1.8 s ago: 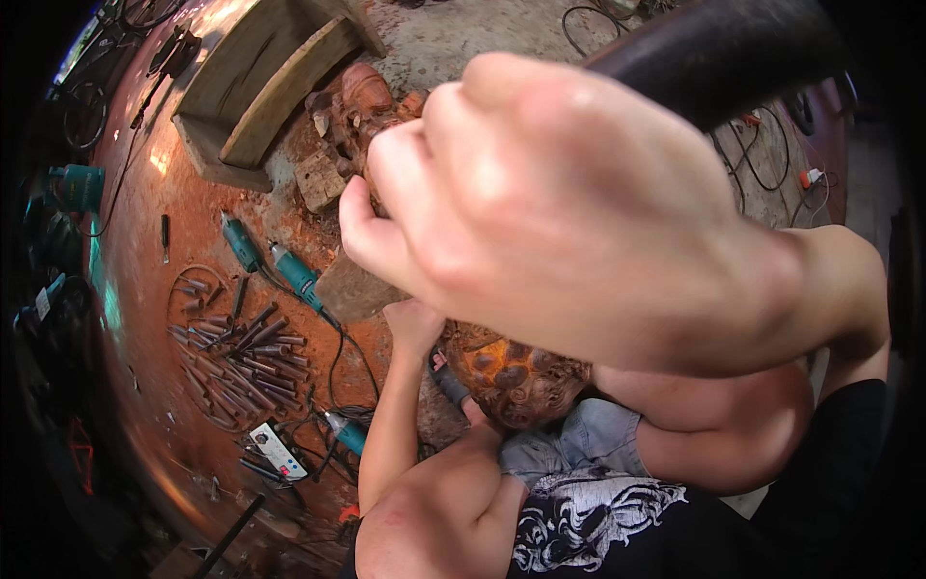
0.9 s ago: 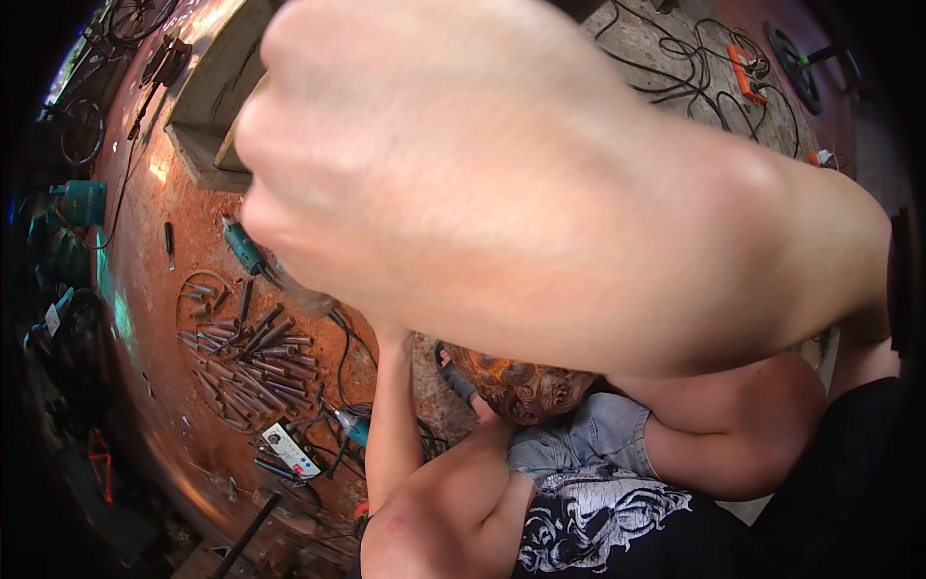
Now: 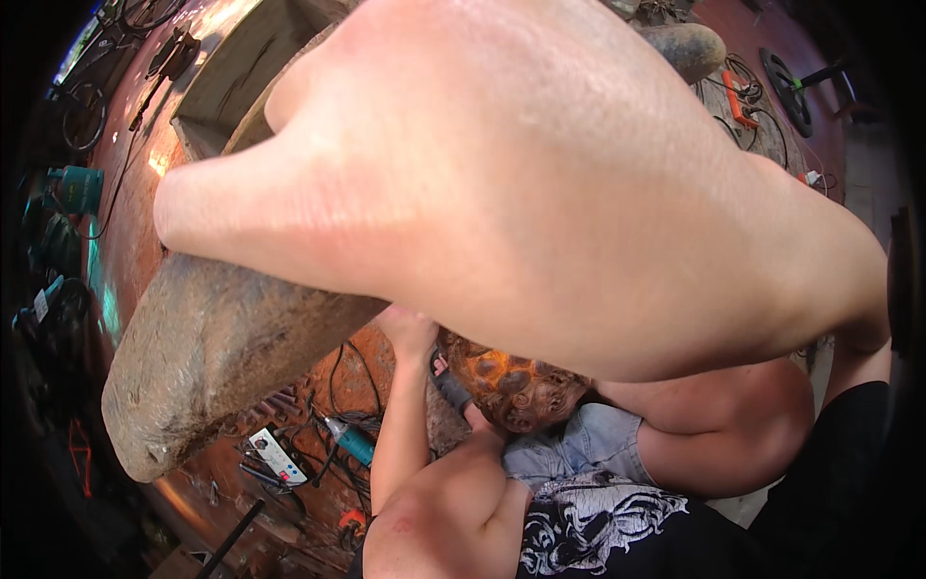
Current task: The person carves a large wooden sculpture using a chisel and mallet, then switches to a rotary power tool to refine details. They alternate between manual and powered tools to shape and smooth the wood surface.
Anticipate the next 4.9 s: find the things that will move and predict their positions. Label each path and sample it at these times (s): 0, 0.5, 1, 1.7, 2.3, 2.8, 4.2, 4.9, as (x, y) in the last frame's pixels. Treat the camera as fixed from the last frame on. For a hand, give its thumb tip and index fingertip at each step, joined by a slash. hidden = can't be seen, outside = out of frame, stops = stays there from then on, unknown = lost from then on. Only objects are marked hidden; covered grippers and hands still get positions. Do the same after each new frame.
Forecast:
long wooden mallet: (275, 311) (620, 78) (421, 326) (521, 261) (423, 321) (455, 320) (506, 315) (433, 343)
left hand: (429, 280)/(420, 272) (446, 261)/(437, 251) (447, 263)/(430, 251) (449, 276)/(421, 258) (458, 270)/(437, 258) (432, 254)/(416, 246) (439, 275)/(426, 260) (435, 277)/(424, 265)
right hand: (447, 242)/(446, 227) (487, 241)/(504, 221) (483, 251)/(454, 221) (575, 222)/(512, 171) (546, 239)/(503, 222) (530, 255)/(467, 226) (562, 263)/(536, 246) (499, 286)/(502, 255)

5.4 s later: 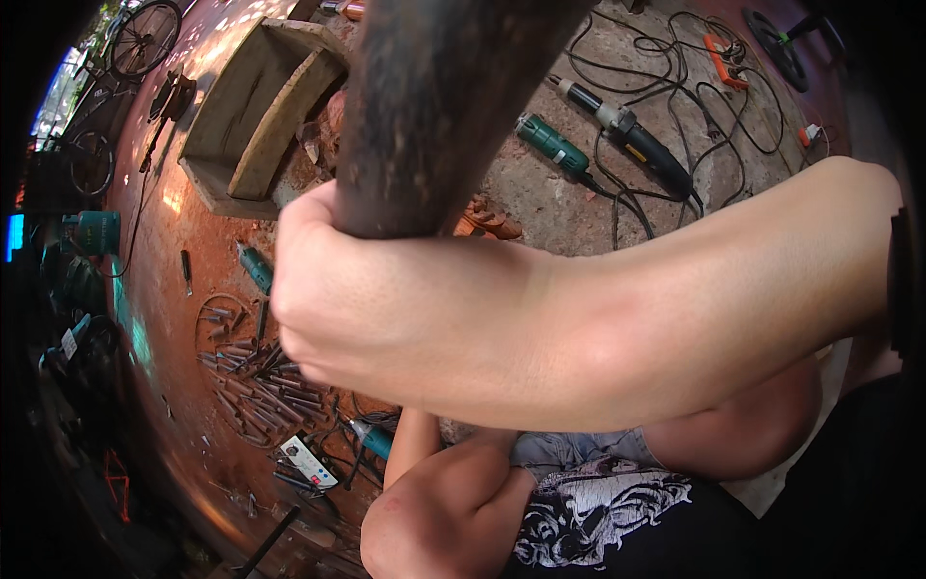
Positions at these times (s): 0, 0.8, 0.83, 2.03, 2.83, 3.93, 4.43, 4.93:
long wooden mallet: (412, 159) (657, 252) (655, 264) (616, 291) (617, 290) (633, 289) (657, 275) (679, 290)
wooden-handled chisel: hidden (437, 274) (435, 273) (420, 281) (420, 277) hidden (506, 263) (502, 258)
left hand: (424, 287)/(408, 275) (421, 297)/(413, 288) (413, 300)/(404, 291) (396, 311)/(378, 291) (403, 315)/(374, 289) (487, 335)/(482, 298) (596, 309)/(551, 309) (580, 293)/(548, 303)
right hand: (415, 264)/(415, 249) (654, 292)/(660, 239) (644, 301)/(651, 254) (616, 320)/(623, 290) (622, 317)/(631, 285) (634, 315)/(641, 279) (664, 300)/(661, 257) (677, 260)/(681, 247)

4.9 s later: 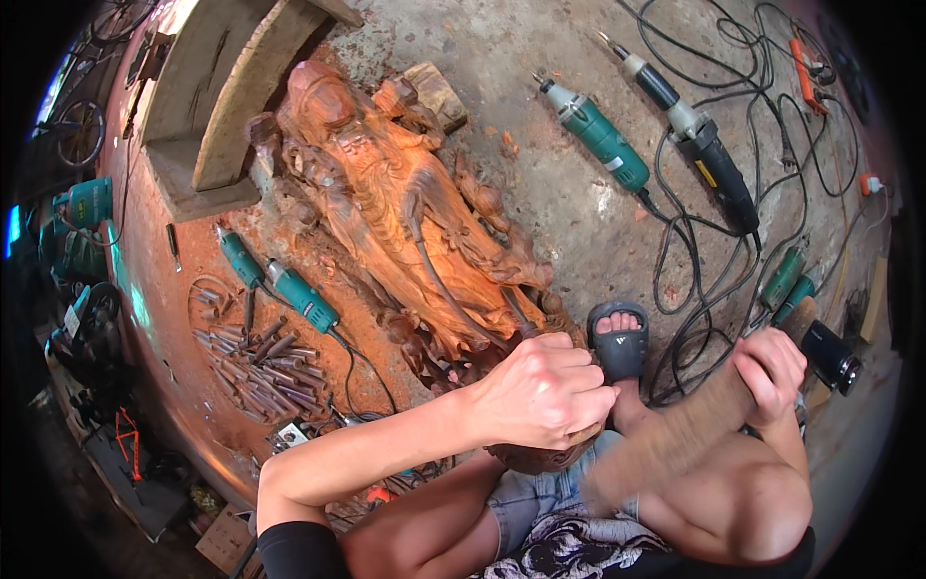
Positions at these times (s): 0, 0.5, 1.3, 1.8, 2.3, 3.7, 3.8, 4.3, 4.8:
long wooden mallet: (716, 405) (714, 396) (712, 378) (732, 329) (743, 362) (763, 358) (764, 366) (753, 365) (760, 396)
wooden-handled chisel: (525, 330) (526, 323) (520, 308) (541, 320) (544, 331) (556, 321) (539, 319) (556, 319) (547, 322)
left hand: (610, 396)/(569, 410) (606, 398)/(593, 398) (589, 386)/(582, 385) (636, 393)/(586, 396) (636, 389)/(611, 392) (639, 380)/(618, 382) (636, 384)/(612, 388) (627, 396)/(632, 384) (629, 386)/(613, 384)
right hand: (728, 358)/(740, 364) (729, 352)/(743, 353) (744, 336)/(746, 362) (722, 341)/(746, 305) (719, 354)/(747, 326) (724, 358)/(759, 323) (722, 359)/(756, 324) (715, 367)/(747, 332) (716, 365)/(745, 342)

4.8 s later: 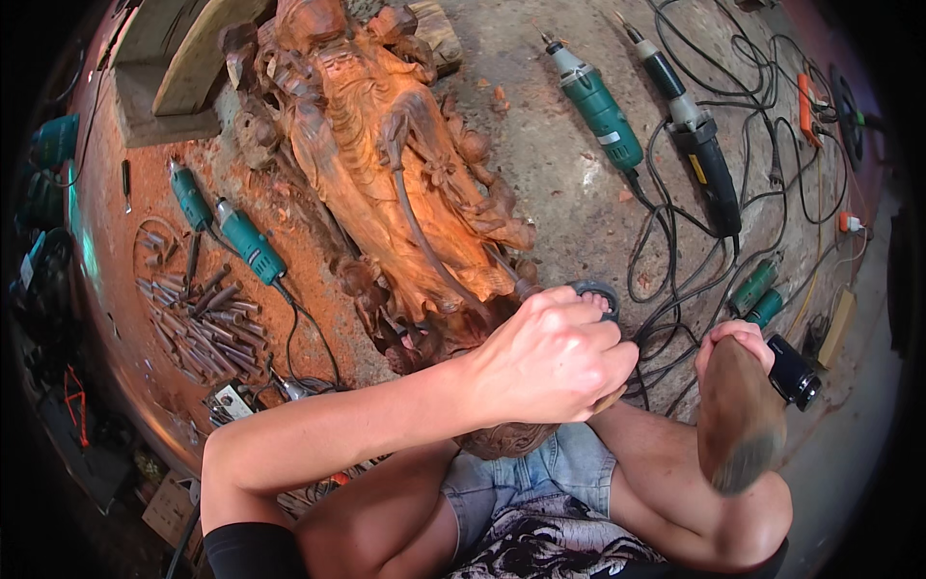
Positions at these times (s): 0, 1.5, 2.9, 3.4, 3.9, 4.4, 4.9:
long wooden mallet: (738, 391) (728, 370) (571, 258) (573, 167) stops
wooden-handled chisel: (524, 289) (535, 274) hidden hidden hidden hidden hidden
left hand: (609, 368)/(595, 364) (619, 343)/(617, 334) (255, 383)/(245, 368) (221, 340)/(202, 336) (358, 333)/(355, 319) (325, 331)/(322, 319) (298, 246)/(271, 235)
right hand: (691, 356)/(726, 335) (684, 344)/(722, 320) (585, 301)/(593, 267) (566, 218)/(578, 175) (581, 323)/(580, 306) (606, 308)/(600, 289) (620, 305)/(617, 285)

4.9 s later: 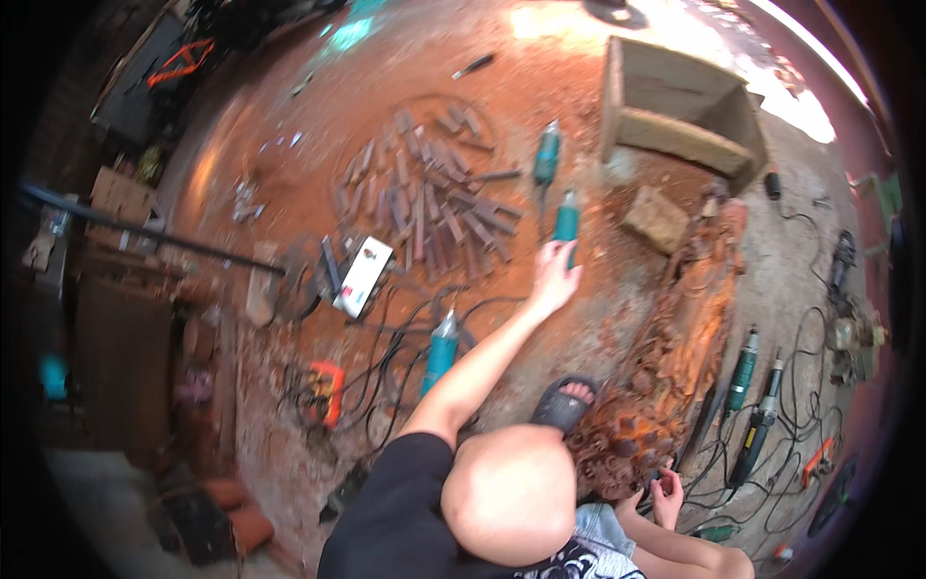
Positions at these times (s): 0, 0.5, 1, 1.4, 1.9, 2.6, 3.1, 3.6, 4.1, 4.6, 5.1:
bright teal rotary grinder: (440, 358) (440, 358) (426, 359) (580, 276) (682, 503) (688, 448) (669, 435) (582, 271) (575, 256) (614, 254) (614, 254)
left hand: (580, 271)/(572, 245) (539, 370)/(540, 354) (444, 334)/(439, 316) (536, 218)/(571, 219) (693, 482)/(713, 487) (694, 439)/(709, 434) (684, 423)/(698, 418) (584, 250)/(597, 256) (579, 232)/(587, 234) (581, 263)/(599, 242) (443, 260)/(435, 245)
right hand: (653, 482)/(661, 470) (655, 492)/(671, 470) (785, 515)/(802, 487) (648, 426)/(688, 360) (630, 566)/(694, 507) (650, 483)/(683, 458) (631, 513)/(672, 475) (719, 556)/(741, 531) (684, 490)/(700, 472) (680, 469)/(696, 455) (663, 473)/(669, 465)

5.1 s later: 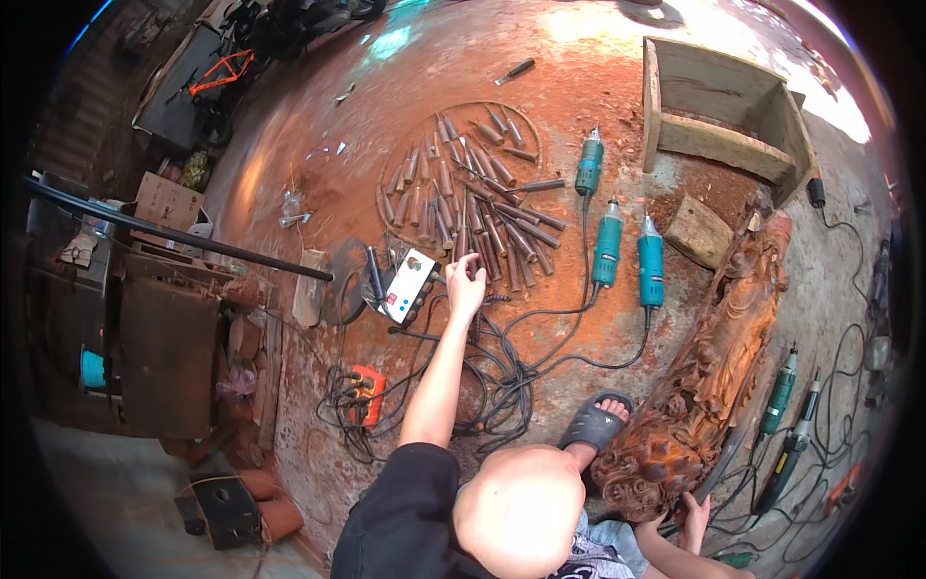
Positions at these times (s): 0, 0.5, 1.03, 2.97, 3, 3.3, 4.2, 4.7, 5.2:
long wooden mallet: (731, 441) (728, 453) (723, 444) (773, 464) (775, 464) (773, 497) (771, 500) (746, 411) (779, 425)
wooden-handled chisel: hidden hidden (523, 75) hidden hidden (775, 359) (755, 402) hidden hidden
left hand: (483, 270)/(475, 255) (440, 244)/(444, 234) (536, 21)/(512, 7) (768, 361)/(760, 357) (778, 363)/(769, 362) (778, 333)/(787, 313) (760, 381)/(737, 404) (740, 359)/(741, 344) (757, 373)/(755, 356)
right hand: (689, 494)/(697, 486) (685, 496)/(698, 484) (675, 502)/(692, 491) (792, 502)/(819, 476) (790, 510)/(818, 483) (755, 523)/(789, 495) (751, 532)/(786, 506) (816, 479)/(829, 474) (814, 480)/(829, 470)

